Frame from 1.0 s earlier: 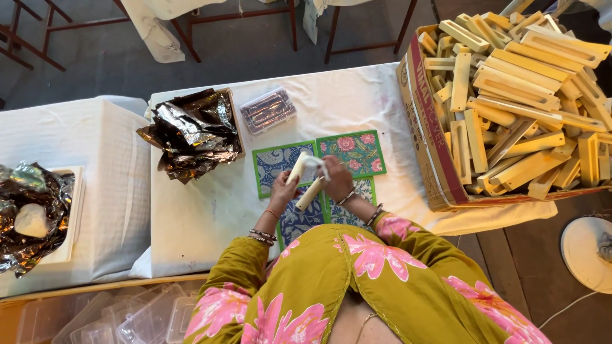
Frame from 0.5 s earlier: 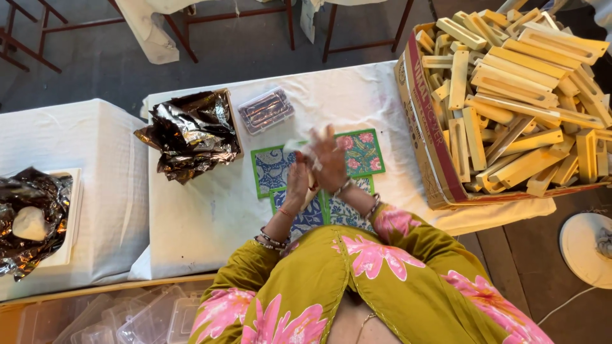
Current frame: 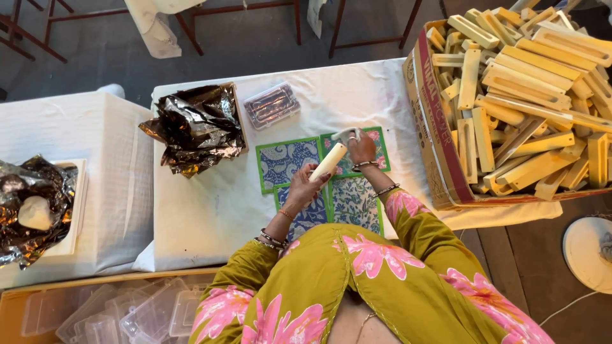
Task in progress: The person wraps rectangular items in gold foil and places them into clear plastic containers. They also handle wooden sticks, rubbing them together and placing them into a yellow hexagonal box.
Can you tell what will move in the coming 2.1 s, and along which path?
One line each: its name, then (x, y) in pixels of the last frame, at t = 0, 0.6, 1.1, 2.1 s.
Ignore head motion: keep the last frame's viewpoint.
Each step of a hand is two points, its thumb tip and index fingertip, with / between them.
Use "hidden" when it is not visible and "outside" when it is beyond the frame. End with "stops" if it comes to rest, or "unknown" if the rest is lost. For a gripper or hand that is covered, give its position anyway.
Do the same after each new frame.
pale wooden stick: (328, 162) (298, 167) (314, 141) (319, 181)
pale wooden stick: (313, 191) (313, 186) (322, 134) (324, 180)
white cloth: (347, 137) (363, 168) stops
left hand: (328, 173)/(320, 169) (299, 176)/(296, 173) (304, 142)/(308, 147) (330, 190)/(325, 177)
right hand: (350, 135)/(351, 133) (325, 183)/(324, 177) (316, 152)/(311, 148) (325, 195)/(323, 179)

